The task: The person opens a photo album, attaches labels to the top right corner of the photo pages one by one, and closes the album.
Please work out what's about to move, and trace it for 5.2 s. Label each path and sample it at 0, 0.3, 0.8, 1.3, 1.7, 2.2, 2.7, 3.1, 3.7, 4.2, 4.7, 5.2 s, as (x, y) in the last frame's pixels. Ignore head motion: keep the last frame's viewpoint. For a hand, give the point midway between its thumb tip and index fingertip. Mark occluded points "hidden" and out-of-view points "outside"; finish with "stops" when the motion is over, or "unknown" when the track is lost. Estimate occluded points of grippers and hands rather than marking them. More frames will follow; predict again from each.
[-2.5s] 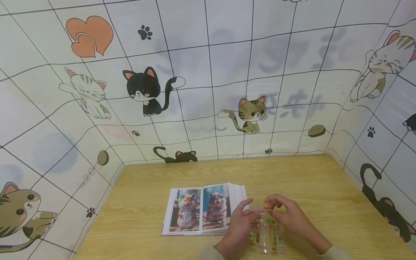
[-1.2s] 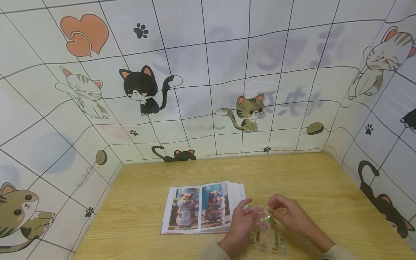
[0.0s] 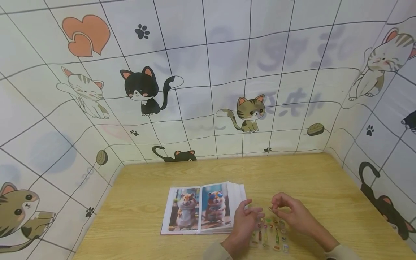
clear sticker sheet: (270, 232) (271, 228) (274, 230) (278, 234) (269, 229) stops
small sticker label: (271, 209) (272, 209) (272, 209) (272, 209) (271, 209) (270, 208) (266, 207) (263, 205) (256, 202) (247, 199) (240, 197) (232, 193)
left hand: (258, 206) (259, 205) (260, 204) (261, 205) (259, 202) (247, 198) (233, 196) (228, 197) (227, 204) (231, 206) stops
right hand: (275, 208) (276, 208) (276, 208) (276, 209) (276, 209) (274, 208) (270, 206) (266, 205) (259, 202) (250, 199) (244, 195) (236, 190)

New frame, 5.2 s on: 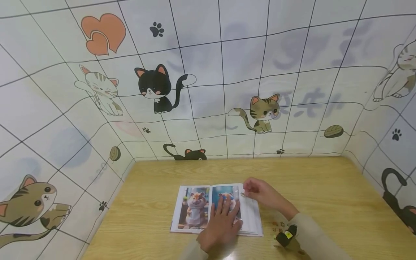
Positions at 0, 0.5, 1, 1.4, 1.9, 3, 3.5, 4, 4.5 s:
small sticker label: (242, 194) (236, 190) stops
right hand: (247, 192) (240, 187) stops

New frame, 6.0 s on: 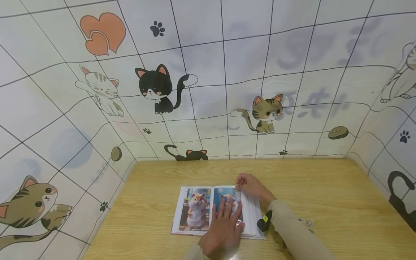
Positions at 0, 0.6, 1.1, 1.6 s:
right hand: (239, 186) (242, 188) (242, 189) (250, 190)

